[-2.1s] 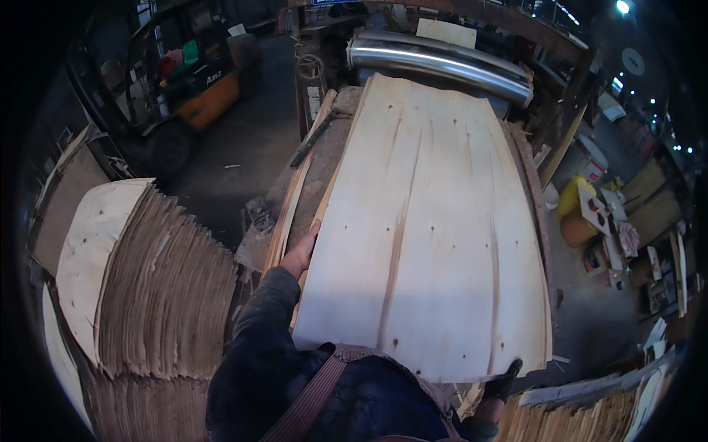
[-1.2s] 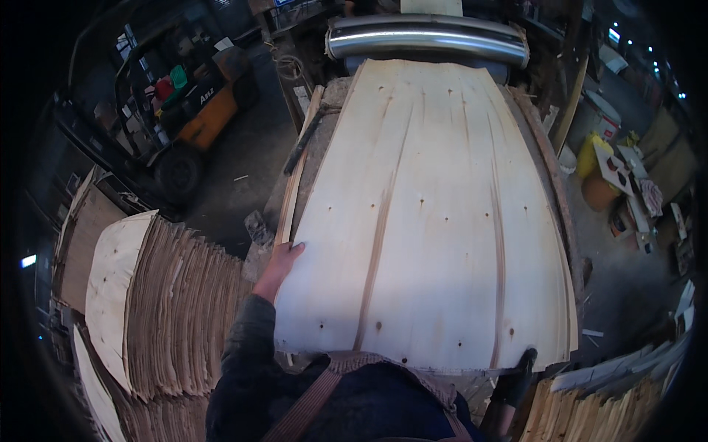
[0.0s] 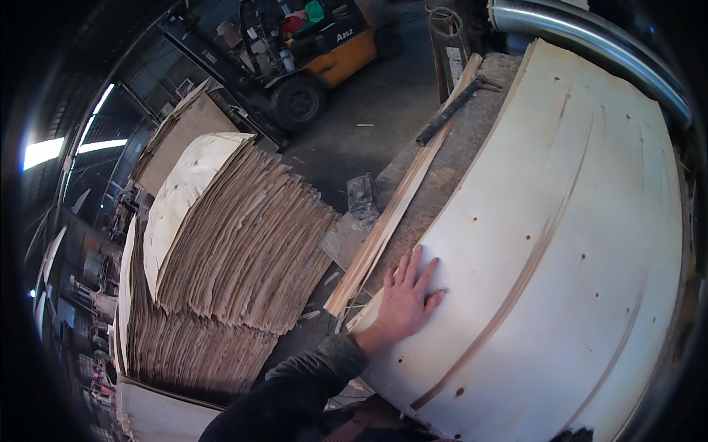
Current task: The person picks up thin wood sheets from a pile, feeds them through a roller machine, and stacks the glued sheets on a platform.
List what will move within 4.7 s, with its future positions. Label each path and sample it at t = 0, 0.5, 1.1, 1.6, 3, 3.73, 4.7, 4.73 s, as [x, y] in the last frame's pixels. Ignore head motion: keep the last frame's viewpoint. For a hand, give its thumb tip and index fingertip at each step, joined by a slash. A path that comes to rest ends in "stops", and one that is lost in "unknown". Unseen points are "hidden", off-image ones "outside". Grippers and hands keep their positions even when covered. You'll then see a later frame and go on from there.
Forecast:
thin wood veneer sheet: [559, 243] [558, 236] [591, 238] stops
left hand: [438, 292]/[433, 261] [442, 282]/[437, 252] [442, 265]/[436, 239] [445, 267]/[440, 244] unknown
right hand: [574, 430]/[587, 429] [571, 425]/[584, 425] [572, 413]/[586, 415] [577, 411]/[592, 411] [576, 424]/[583, 420] [579, 420]/[586, 417] [581, 410]/[589, 408] [580, 411]/[589, 408]

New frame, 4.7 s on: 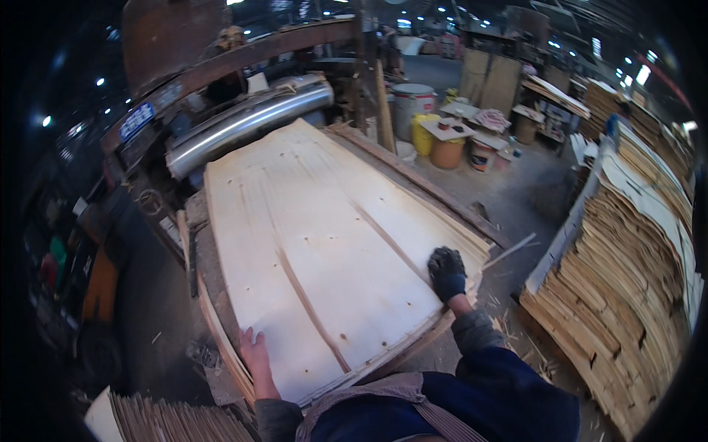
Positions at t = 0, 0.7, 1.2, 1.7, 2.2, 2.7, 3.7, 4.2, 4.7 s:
thin wood veneer sheet: [317, 234] [317, 234] [300, 239] [288, 240] [277, 201] [282, 196] [266, 180] [233, 163] [233, 163]
thin wood veneer sheet: hidden hidden hidden [355, 322] [355, 322] [355, 322] [325, 293] [292, 248] [272, 250]
left hand: [259, 335]/[242, 328] [247, 351]/[238, 337] [261, 364]/[258, 349] [237, 354]/[235, 336] [230, 359]/[233, 351] [276, 376]/[253, 365] [269, 373]/[252, 358] [274, 366]/[269, 355] [247, 347]/[247, 331]
right hand: [431, 264]/[433, 257] [436, 264]/[436, 258] [454, 250]/[442, 245] [424, 300]/[415, 329] [367, 241]/[359, 242] [355, 261]/[352, 259] [325, 226]/[321, 232] [327, 276]/[319, 282] [418, 313]/[413, 333]

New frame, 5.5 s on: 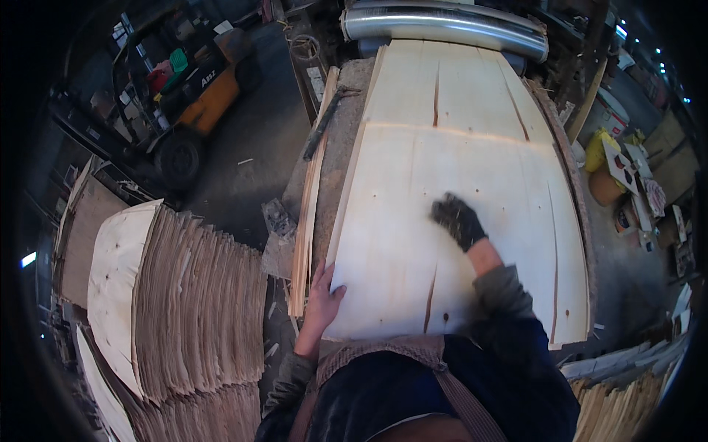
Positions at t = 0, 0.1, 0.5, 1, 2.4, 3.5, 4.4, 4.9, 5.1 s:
thin wood veneer sheet: [454, 215] [454, 215] [441, 204] [453, 160] [434, 52] hidden hidden hidden hidden
thin wood veneer sheet: hidden hidden hidden [428, 315] [443, 191] [436, 68] hidden hidden hidden
thin wood veneer sheet: hidden hidden hidden hidden [382, 331] [457, 209] [469, 117] [445, 74] [445, 74]
thin wood veneer sheet: hidden hidden hidden hidden hidden hidden [442, 267] [458, 211] [456, 203]
left hand: [343, 289]/[333, 266] [343, 287]/[334, 262] [347, 276]/[348, 239] [330, 268]/[318, 247] [311, 258]/[314, 239] [365, 283]/[360, 249] [347, 290]/[328, 264] [338, 284]/[330, 257] [344, 280]/[340, 248]
right hand: [456, 201]/[446, 195] [449, 245]/[439, 234] [481, 340]/[468, 349] [480, 280]/[476, 280] [468, 322]/[469, 322] [464, 331]/[449, 328] [469, 197]/[460, 194] [448, 288]/[435, 276] [456, 332]/[444, 328]

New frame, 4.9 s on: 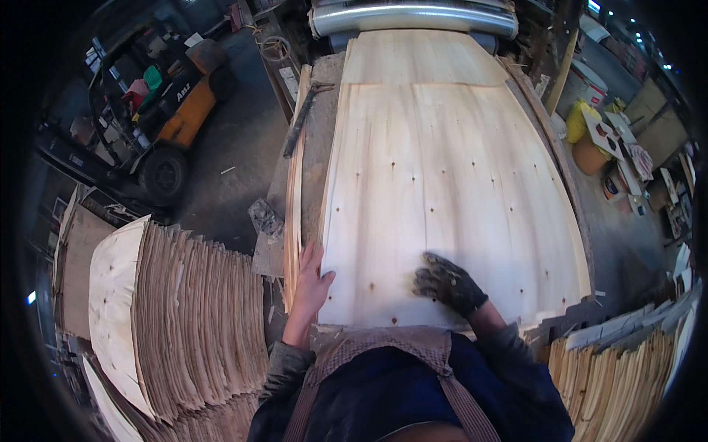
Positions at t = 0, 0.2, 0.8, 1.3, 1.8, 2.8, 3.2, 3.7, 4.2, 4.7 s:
thin wood veneer sheet: [442, 188] [440, 180] [434, 135] [429, 78] [429, 78] hidden hidden hidden hidden hidden
thin wood veneer sheet: hidden hidden [415, 296] [443, 205] [429, 186] [426, 68] [426, 68] [426, 68] hidden hidden
thin wood veneer sheet: hidden hidden hidden hidden hidden [439, 223] [447, 185] [429, 167] [434, 128] [430, 136]
left hand: [331, 273]/[320, 247] [336, 267]/[329, 235] [327, 263]/[311, 241] [335, 272]/[318, 249] [335, 259]/[325, 221] [346, 279]/[336, 258] [358, 274]/[349, 244] [328, 248]/[316, 215] [333, 263]/[322, 246] [362, 222]/[371, 218]
right hand: [441, 266]/[427, 255] [454, 309]/[442, 307] [457, 257]/[452, 256] [438, 194]/[427, 185] [464, 315]/[449, 318] [436, 185]/[423, 179] [455, 301]/[440, 301] [468, 297]/[465, 293] [452, 214]/[445, 210] [444, 233]/[437, 234]

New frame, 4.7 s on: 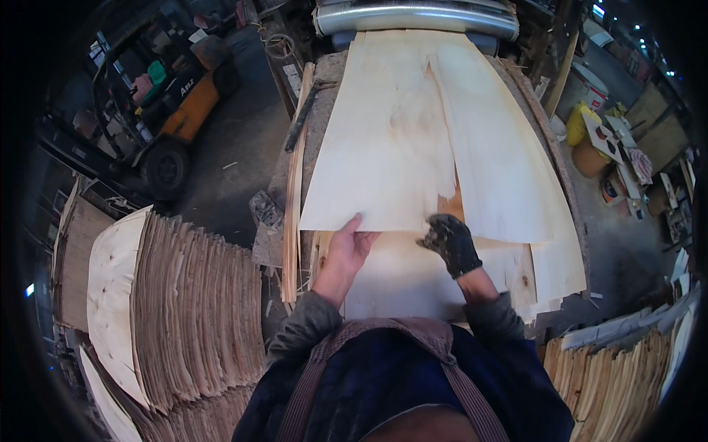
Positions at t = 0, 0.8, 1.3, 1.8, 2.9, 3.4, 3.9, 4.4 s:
thin wood veneer sheet: [420, 130] [402, 147] [409, 136] [410, 147] [401, 55] [401, 55] hidden hidden
thin wood veneer sheet: [409, 276] [409, 276] [409, 276] [409, 276] [409, 276] [397, 189] [409, 153] [430, 82]
left hand: [356, 215]/[365, 212] [347, 315]/[341, 303] [344, 314]/[336, 304] [352, 268]/[362, 259] [351, 280]/[339, 258] [361, 269]/[356, 241] [322, 246]/[315, 227] [329, 275]/[317, 253]
right hand: [436, 226]/[430, 227] [419, 96]/[432, 91] [456, 102]/[456, 105] [586, 291]/[584, 288] [414, 164]/[407, 163] [466, 303]/[450, 314] [464, 271]/[459, 275] [430, 170]/[422, 163]

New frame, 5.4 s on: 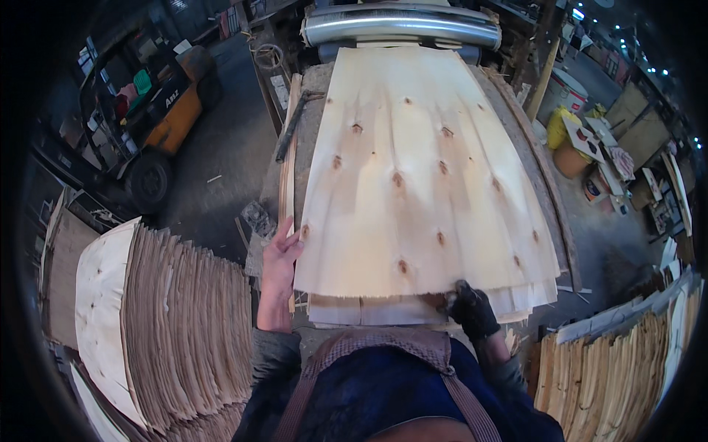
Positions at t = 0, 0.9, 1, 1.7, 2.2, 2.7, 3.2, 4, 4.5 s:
thin wood veneer sheet: [418, 166] [402, 69] [402, 69] hidden hidden hidden hidden hidden hidden
thin wood veneer sheet: [387, 311] [414, 189] [411, 189] [409, 148] [418, 99] [415, 58] [415, 58] hidden hidden
thin wood veneer sheet: hidden hidden hidden [399, 301] [419, 233] [418, 183] [416, 172] [412, 86] [412, 86]
thin wood veneer sheet: hidden hidden hidden hidden hidden hidden [384, 316] [423, 205] [416, 182]
left hand: [302, 244]/[292, 220] [324, 277]/[313, 251] [324, 274]/[314, 246] [307, 254]/[294, 232] [319, 276]/[307, 259] [315, 253]/[313, 239] [301, 227]/[301, 211] [328, 270]/[311, 254] [324, 258]/[320, 230]
right hand: [462, 283]/[454, 290] [434, 266]/[419, 261] [438, 285]/[423, 280] [458, 263]/[448, 269] [429, 178]/[417, 170] [447, 299]/[431, 302] [473, 301]/[459, 311] [424, 186]/[413, 181] [449, 306]/[435, 302]

